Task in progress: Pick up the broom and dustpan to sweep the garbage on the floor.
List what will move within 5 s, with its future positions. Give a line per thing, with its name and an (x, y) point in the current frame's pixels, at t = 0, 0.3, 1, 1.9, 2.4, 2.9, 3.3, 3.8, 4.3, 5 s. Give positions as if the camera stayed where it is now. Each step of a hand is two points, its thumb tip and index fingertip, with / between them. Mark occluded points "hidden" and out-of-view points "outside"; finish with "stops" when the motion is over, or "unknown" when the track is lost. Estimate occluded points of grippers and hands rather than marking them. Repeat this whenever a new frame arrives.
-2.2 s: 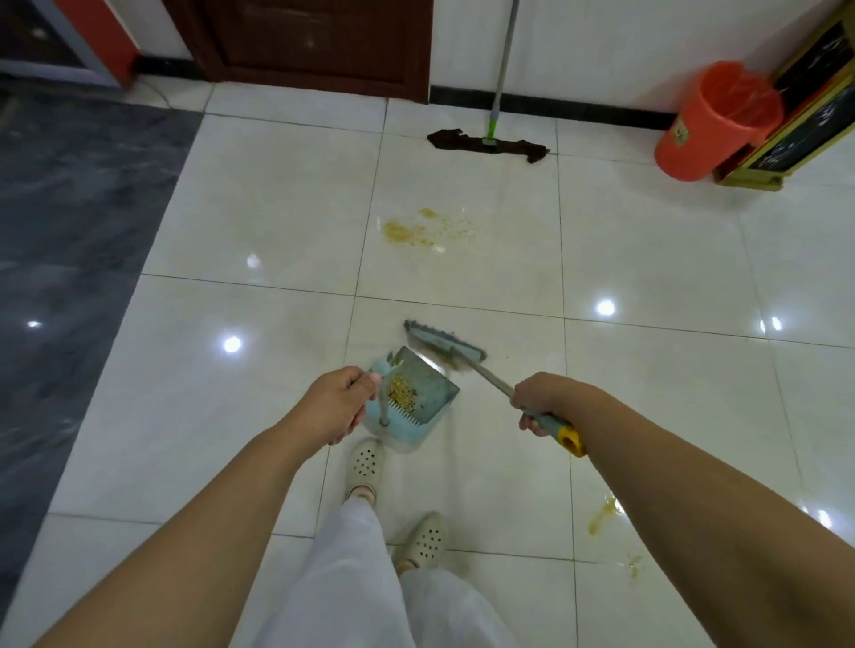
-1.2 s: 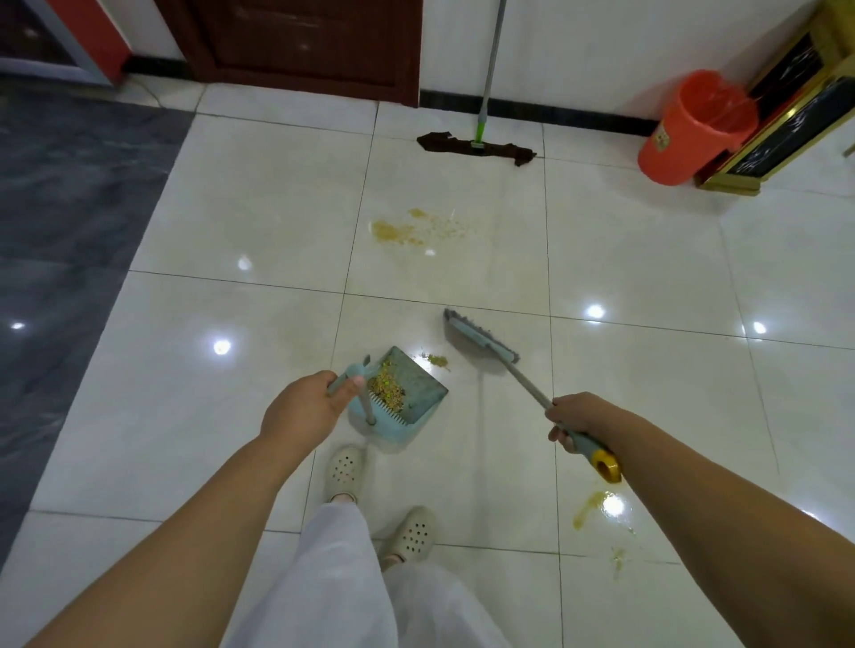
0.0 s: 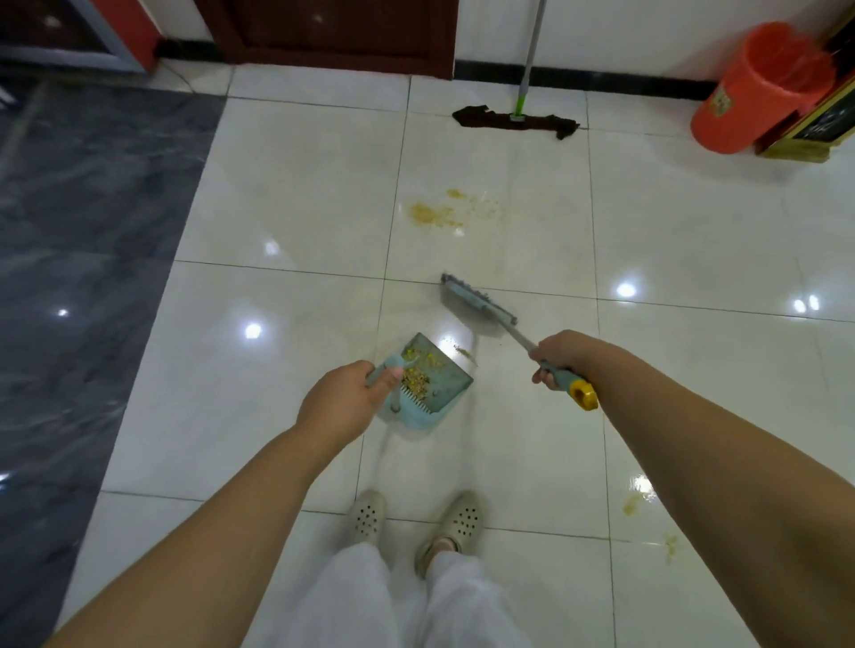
blue broom with yellow handle tip: (513, 331) (487, 368) (464, 388) (480, 427) (402, 422) (415, 375) (348, 417) (373, 384) (311, 396) (302, 428)
blue long-handled dustpan: (425, 382) (414, 390) (373, 413) (343, 445) (337, 457) (280, 435) (275, 440) (252, 442) (230, 456) (193, 506)
pile of yellow food scraps: (417, 378) (406, 384) (365, 406) (334, 438) (328, 445) (270, 429) (269, 430) (243, 437) (220, 452) (180, 504)
left hand: (399, 363)/(369, 398) (387, 362)/(359, 396) (348, 379)/(316, 413) (317, 409)/(279, 438) (314, 412)/(280, 441) (250, 406)/(219, 445) (250, 406)/(221, 442) (218, 418)/(187, 458) (199, 431)/(167, 473) (141, 493)/(117, 543)
right hand: (533, 357)/(536, 367) (522, 407)/(524, 415) (497, 428)/(500, 437) (504, 471)/(502, 479) (463, 460)/(455, 481) (437, 405)/(442, 412) (393, 433)/(392, 448) (402, 414)/(408, 421) (360, 419)/(359, 428) (340, 447)/(344, 454)

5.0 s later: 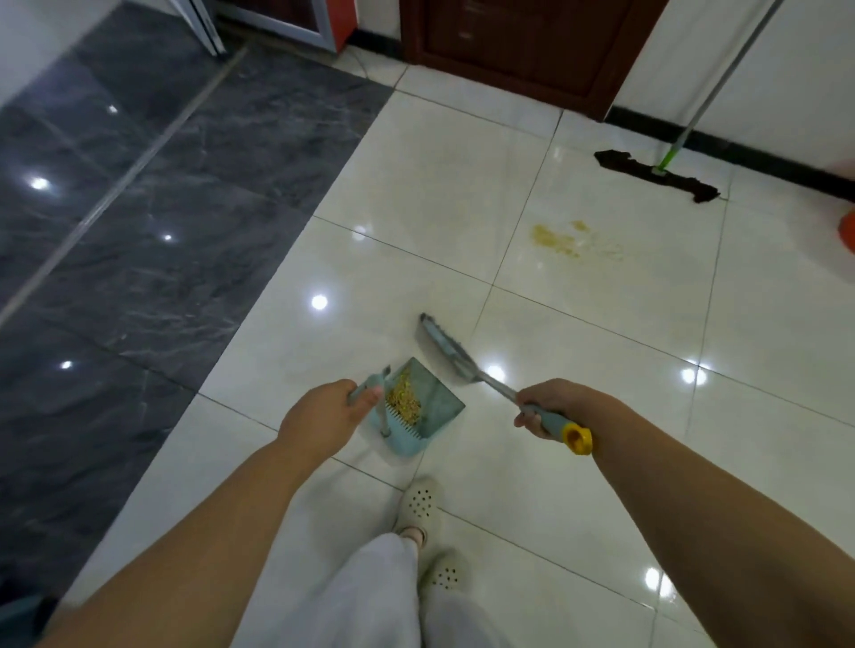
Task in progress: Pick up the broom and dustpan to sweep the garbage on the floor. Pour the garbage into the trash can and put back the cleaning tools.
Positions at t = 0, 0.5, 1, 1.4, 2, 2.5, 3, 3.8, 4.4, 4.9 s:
blue broom with yellow handle tip: (485, 378) (473, 374) (493, 384) (447, 410) (574, 444) (722, 398) outside outside outside outside
blue long-handled dustpan: (414, 406) (407, 435) (381, 438) (385, 450) (444, 481) (588, 391) (706, 259) outside outside outside
pile of yellow food scraps: (405, 401) (396, 429) (367, 432) (374, 442) (434, 478) (581, 386) (700, 253) outside outside outside
left hand: (378, 381)/(352, 415) (360, 405)/(335, 445) (334, 421)/(312, 459) (338, 414)/(321, 454) (418, 427)/(405, 466) (569, 328)/(541, 368) (712, 200)/(656, 233) outside outside outside
right hand: (518, 405)/(518, 413) (518, 395)/(518, 406) (522, 404)/(525, 413) (503, 421)/(502, 438) (633, 489)/(625, 503) (786, 448)/(773, 460) outside outside outside outside

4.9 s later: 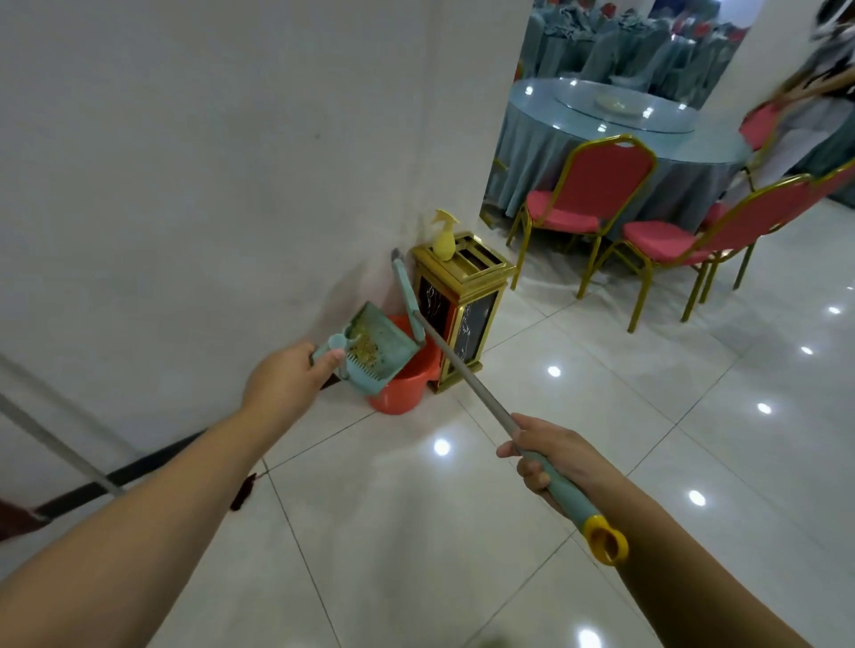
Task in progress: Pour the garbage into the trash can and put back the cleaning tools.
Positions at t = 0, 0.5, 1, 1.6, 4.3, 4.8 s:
blue broom with yellow handle tip: (478, 387) (527, 326) (554, 313) (552, 313) (451, 327) (501, 305)
blue long-handled dustpan: (374, 349) (441, 303) (473, 311) (466, 307) (436, 367) (469, 355)
pile of yellow food scraps: (363, 349) (441, 296) (481, 320) hidden hidden hidden
left hand: (339, 343)/(313, 373) (466, 345)/(440, 342) (508, 393)/(487, 386) (491, 411)/(477, 410) (416, 335)/(424, 355) (498, 346)/(505, 357)
right hand: (512, 442)/(504, 418) (565, 359)/(552, 346) (595, 338)/(577, 328) (592, 338)/(573, 327) (476, 306)/(466, 316) (520, 285)/(518, 297)

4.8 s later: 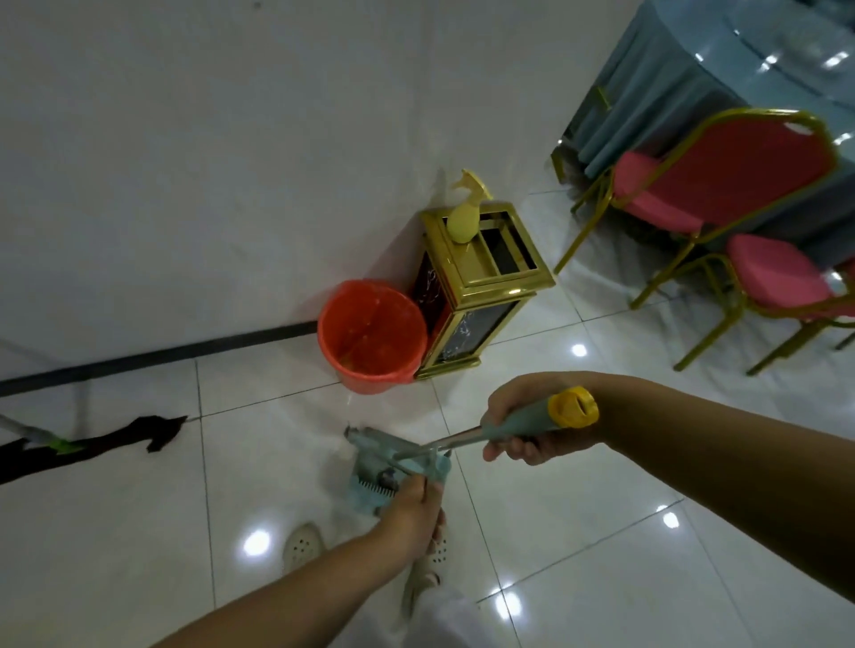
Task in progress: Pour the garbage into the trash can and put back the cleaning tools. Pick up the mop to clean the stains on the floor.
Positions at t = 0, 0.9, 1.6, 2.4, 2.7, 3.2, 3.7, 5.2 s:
blue broom with yellow handle tip: (452, 441) (580, 455) (600, 416) (539, 391) stops
blue long-handled dustpan: (387, 477) (486, 455) (489, 414) (418, 415) stops
green-handled mop with brown cloth: (47, 441) (47, 441) (47, 441) (47, 441) (47, 441) (47, 441) (47, 441) outside
left hand: (439, 476)/(441, 500) (556, 456)/(560, 479) (548, 416)/(556, 433) (405, 406)/(426, 415) (249, 424)/(276, 425) outside outside outside
right hand: (491, 431)/(482, 447) (618, 450)/(608, 462) (640, 413)/(608, 420) (513, 320)/(482, 311) (368, 320)/(340, 314) outside outside outside

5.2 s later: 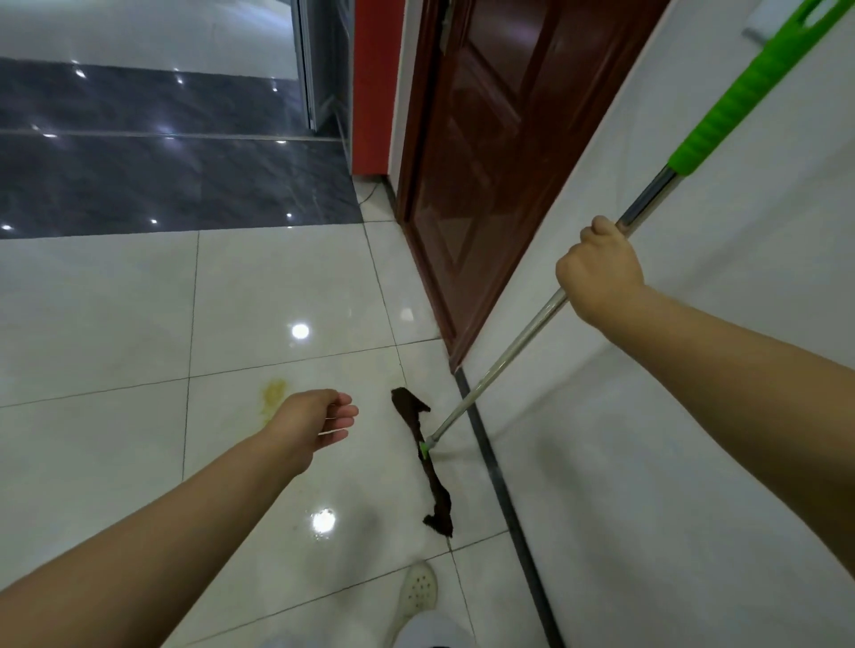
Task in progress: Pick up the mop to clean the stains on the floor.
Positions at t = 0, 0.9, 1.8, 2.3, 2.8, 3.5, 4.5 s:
green-handled mop with brown cloth: (541, 318) (364, 531) outside outside outside outside outside
left hand: (334, 400)/(350, 405) (135, 647)/outside outside unknown
right hand: (604, 296)/(598, 303) (380, 604)/(376, 596) outside unknown

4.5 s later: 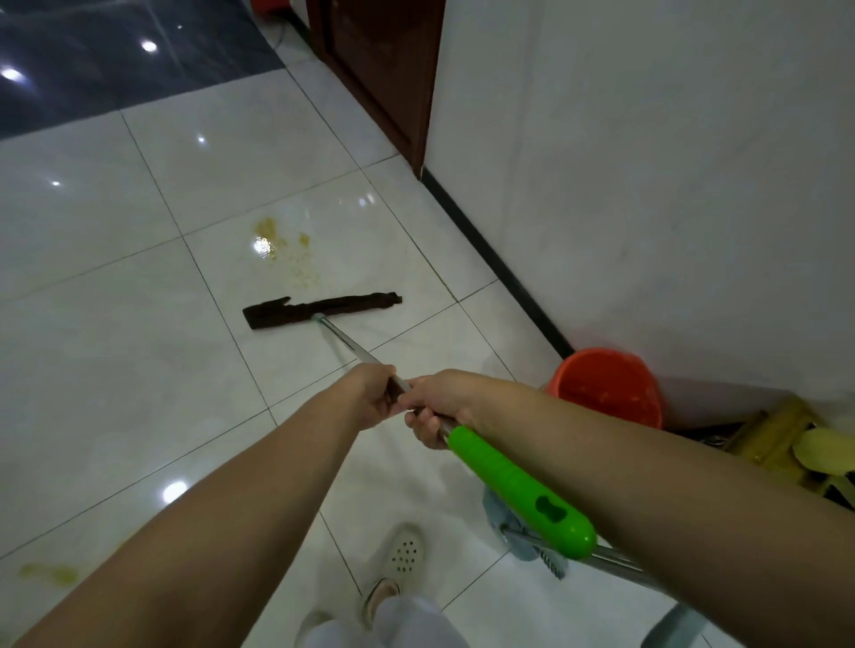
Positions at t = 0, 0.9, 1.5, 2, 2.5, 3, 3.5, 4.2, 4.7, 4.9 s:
green-handled mop with brown cloth: (387, 374) (318, 279) (228, 164) (222, 158) (332, 229) (438, 283) (407, 201) (327, 95) (272, 96) (285, 84)
left hand: (391, 375)/(400, 382) (346, 293)/(348, 294) (260, 189)/(266, 196) (253, 188)/(259, 196) (360, 261)/(366, 266) (465, 311)/(471, 322) (437, 227)/(440, 232) (350, 113)/(356, 109) (293, 114)/(305, 116) (305, 103)/(324, 124)
right hand: (407, 414)/(406, 405) (351, 304)/(344, 303) (242, 187)/(224, 177) (218, 176)/(208, 150) (348, 262)/(335, 238) (463, 326)/(470, 310) (431, 229)/(424, 218) (354, 99)/(347, 103) (295, 95)/(285, 103) (309, 89)/(295, 72)

